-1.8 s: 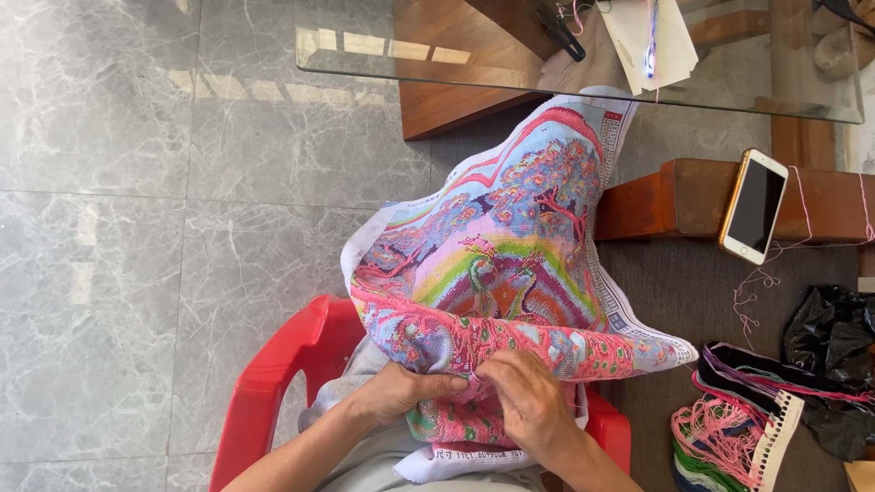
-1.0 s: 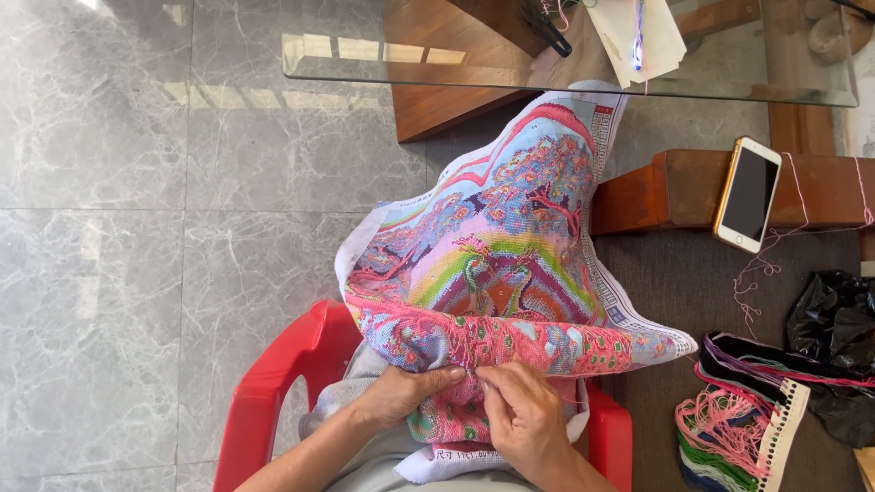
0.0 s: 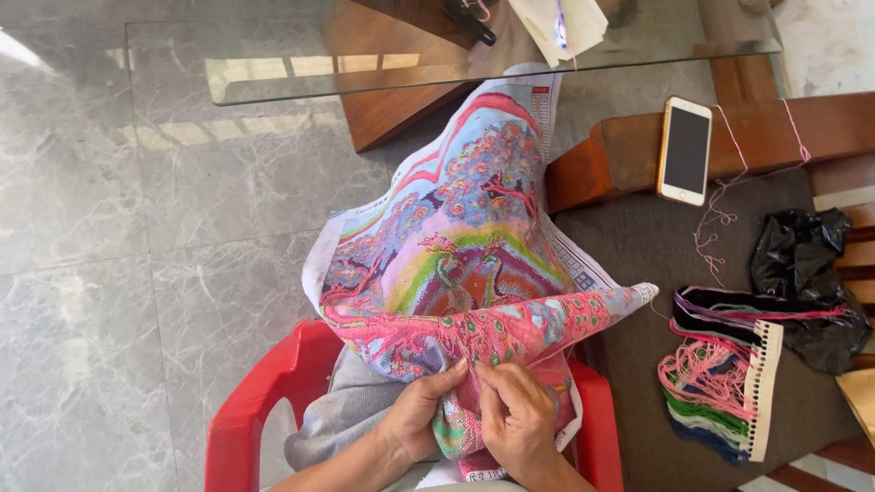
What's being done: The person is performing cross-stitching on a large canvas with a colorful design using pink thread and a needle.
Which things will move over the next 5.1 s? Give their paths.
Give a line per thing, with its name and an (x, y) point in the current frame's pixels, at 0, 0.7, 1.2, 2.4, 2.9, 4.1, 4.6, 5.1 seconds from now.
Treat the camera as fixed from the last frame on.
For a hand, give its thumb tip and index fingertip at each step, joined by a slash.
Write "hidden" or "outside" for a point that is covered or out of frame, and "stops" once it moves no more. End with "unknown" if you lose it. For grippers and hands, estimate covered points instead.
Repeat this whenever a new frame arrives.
needle with pink thread: (472, 362) (482, 369) (479, 369) (476, 366) (447, 334) (458, 332) (484, 280) (449, 351)
left hand: (469, 366)/(485, 368) (475, 369)/(489, 370) (472, 371)/(480, 375) (472, 366)/(480, 366) (442, 375)/(449, 362) (432, 361)/(440, 336) (430, 363)/(437, 339) (434, 356)/(443, 335)
right hand: (487, 377)/(477, 365) (495, 385)/(489, 371) (486, 383)/(486, 373) (483, 379)/(488, 364) (445, 368)/(448, 329) (477, 351)/(463, 323) (492, 288)/(492, 290) (465, 366)/(454, 349)

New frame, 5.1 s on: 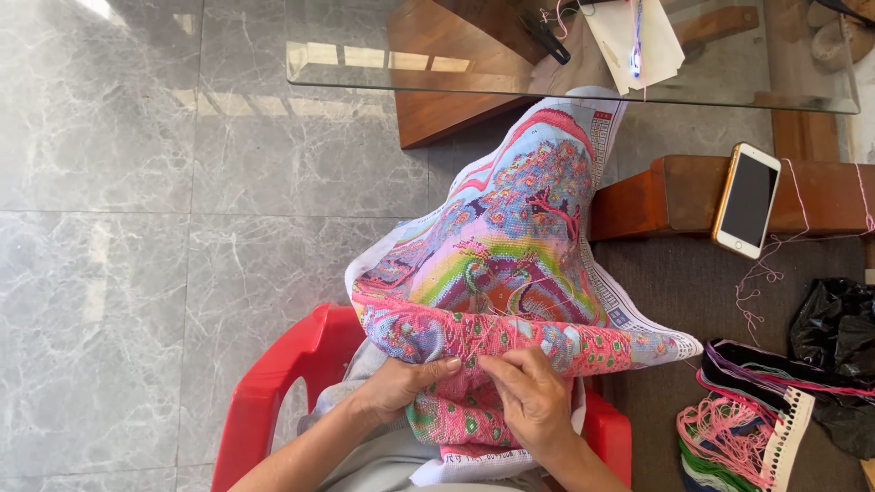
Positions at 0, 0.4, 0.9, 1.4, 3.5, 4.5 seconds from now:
needle with pink thread: (476, 359) (470, 363) (470, 363) (471, 368) hidden (471, 378)
left hand: (460, 361)/(470, 343) (459, 365)/(469, 349) (462, 364)/(470, 346) (463, 367)/(469, 365) (464, 377)/(471, 351) (463, 384)/(470, 366)

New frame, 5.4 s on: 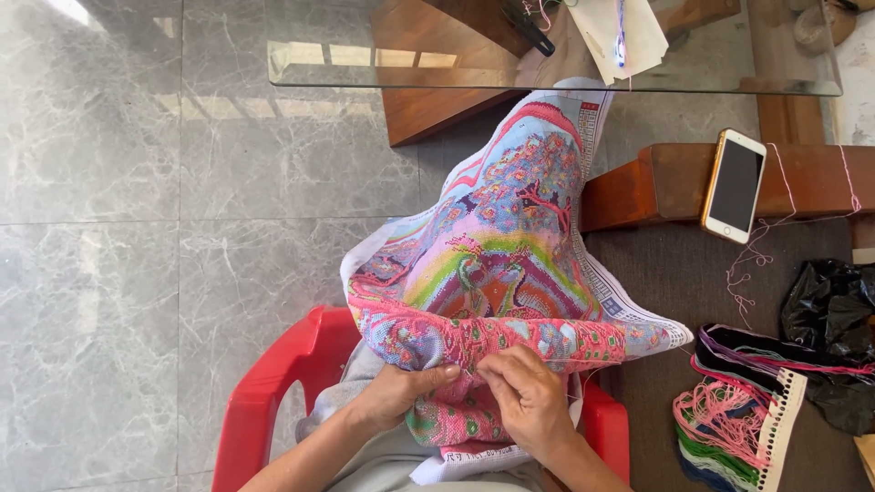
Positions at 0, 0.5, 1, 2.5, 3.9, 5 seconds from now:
needle with pink thread: (474, 369) (472, 370) (479, 369) (605, 400) (464, 368) (463, 370)
left hand: (459, 369)/(468, 346) (460, 369)/(468, 359) (464, 383)/(472, 367) (457, 354)/(465, 344) (455, 370)/(463, 349) (456, 367)/(461, 355)
right hand: (482, 374)/(479, 365) (480, 373)/(475, 366) (487, 381)/(486, 366) (808, 405)/(824, 388) (479, 375)/(473, 360) (478, 376)/(471, 365)

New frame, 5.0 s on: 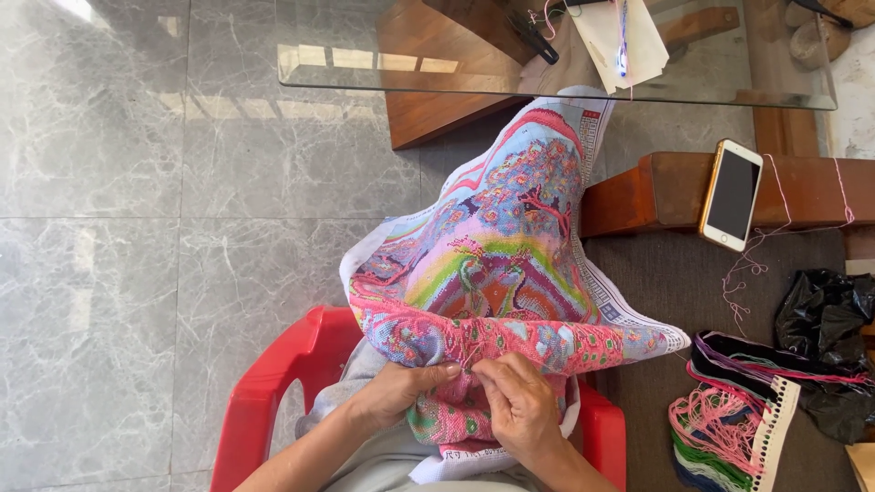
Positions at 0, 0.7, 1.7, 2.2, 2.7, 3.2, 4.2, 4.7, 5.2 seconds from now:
needle with pink thread: (468, 370) (469, 373) (456, 386) (583, 433) (638, 443) (469, 375) stops
left hand: (460, 367)/(465, 356) (462, 373)/(467, 367) (463, 385)/(469, 373) (457, 354)/(463, 337) (466, 386)/(471, 355) (461, 383)/(468, 367) (463, 379)/(468, 373) (458, 370)/(465, 356) (460, 372)/(468, 364)
right hand: (482, 376)/(475, 365) (479, 377)/(474, 370) (463, 395)/(460, 383) outside (820, 477)/(800, 470) (480, 386)/(476, 371) (482, 374)/(473, 369) stops

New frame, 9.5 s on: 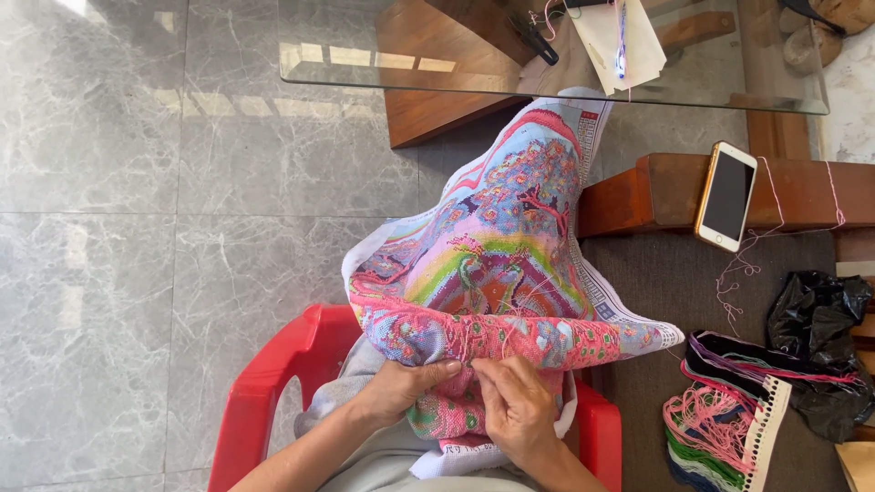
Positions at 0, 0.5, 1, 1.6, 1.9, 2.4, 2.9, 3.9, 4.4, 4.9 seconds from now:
needle with pink thread: (469, 364) (466, 364) (467, 362) (467, 365) (465, 367) (466, 368) (465, 364) (458, 383) (537, 408) (600, 428)
left hand: (460, 365)/(467, 347) (460, 364)/(466, 349) (462, 367)/(465, 354) (458, 365)/(466, 352) (458, 368)/(465, 361) (459, 370)/(464, 363) (459, 368)/(465, 353) (462, 385)/(467, 368) (460, 360)/(468, 346) (466, 377)/(471, 350)
right hand: (481, 374)/(476, 361) (479, 370)/(474, 361) (484, 367)/(473, 362) (474, 370)/(470, 365) (473, 373)/(467, 366) (473, 372)/(466, 365) (470, 368)/(466, 365) (473, 405)/(471, 407) unknown

